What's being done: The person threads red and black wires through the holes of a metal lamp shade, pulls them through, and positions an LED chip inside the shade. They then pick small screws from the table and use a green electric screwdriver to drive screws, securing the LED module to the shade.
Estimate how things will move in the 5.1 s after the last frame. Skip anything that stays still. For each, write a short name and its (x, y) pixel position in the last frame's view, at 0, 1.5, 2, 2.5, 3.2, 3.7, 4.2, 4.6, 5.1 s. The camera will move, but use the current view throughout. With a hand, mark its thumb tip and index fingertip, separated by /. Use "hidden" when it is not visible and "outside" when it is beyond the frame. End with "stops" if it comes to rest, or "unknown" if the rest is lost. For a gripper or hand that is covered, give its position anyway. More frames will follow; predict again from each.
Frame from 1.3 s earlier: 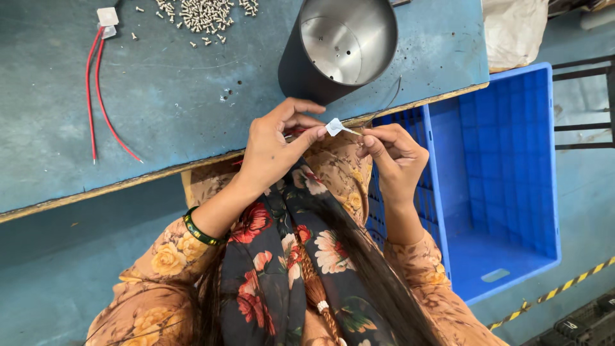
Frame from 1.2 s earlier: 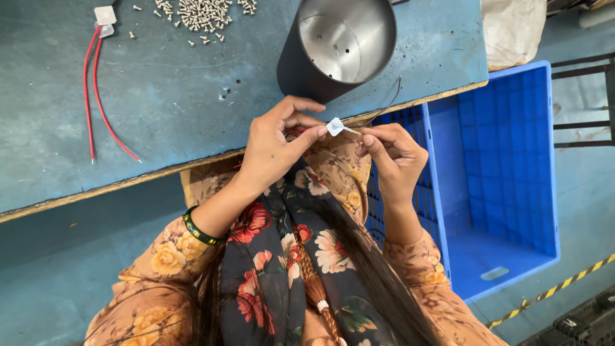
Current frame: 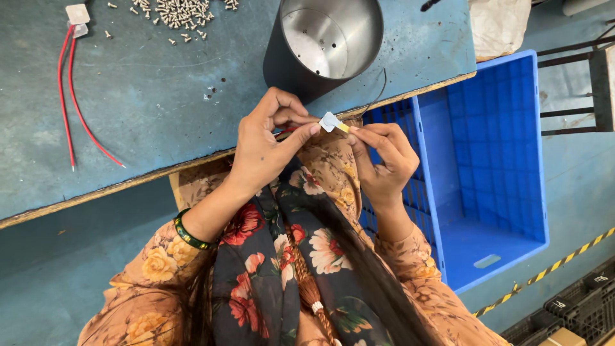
square LED chip with red and black wires: (329, 121) (323, 119) (310, 117) (310, 117) (313, 126) (314, 117) (318, 117) (316, 126) (315, 126)
left hand: (314, 125)/(300, 112) (309, 123)/(300, 111) (297, 122)/(293, 110) (296, 121)/(294, 109) (290, 139)/(304, 129) (284, 133)/(284, 117) (293, 121)/(289, 108) (288, 131)/(304, 119) (289, 134)/(296, 126)
right hand: (350, 133)/(356, 128) (423, 81)/(419, 76) unknown

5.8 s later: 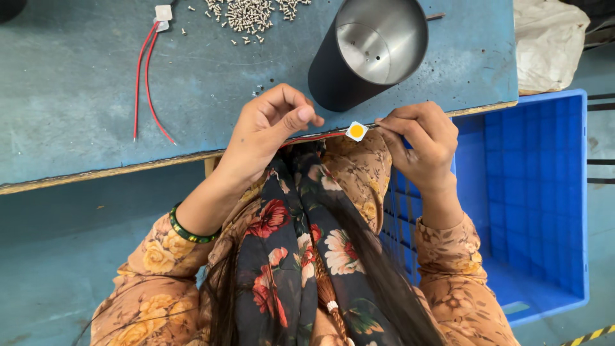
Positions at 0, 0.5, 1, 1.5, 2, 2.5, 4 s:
square LED chip with red and black wires: (357, 132) (368, 134) (388, 120) (450, 16) outside (418, 11) (410, 103)
left hand: (304, 107)/(310, 110) (313, 154)/(319, 144) (302, 80)/(324, 71) outside outside (381, 1)/outside (356, 58)/(357, 41)
right hand: (377, 124)/(385, 123) (385, 122)/(393, 117) (413, 113)/(413, 106) (481, 11)/(481, 1) (433, 25)/(444, 26) (399, 62)/(409, 59) (400, 103)/(424, 99)

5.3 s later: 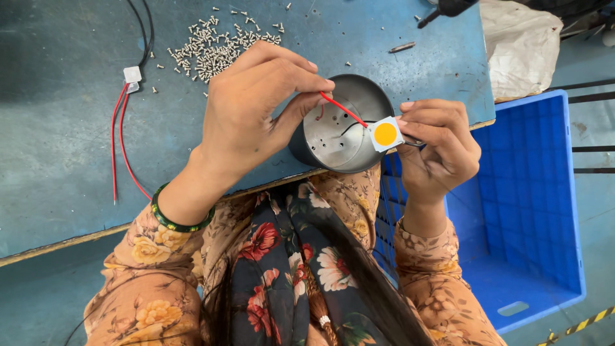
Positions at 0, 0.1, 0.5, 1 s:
right hand: (382, 132)/(401, 123) (382, 131)/(401, 123) (388, 125)/(404, 122) (395, 124)/(409, 122)

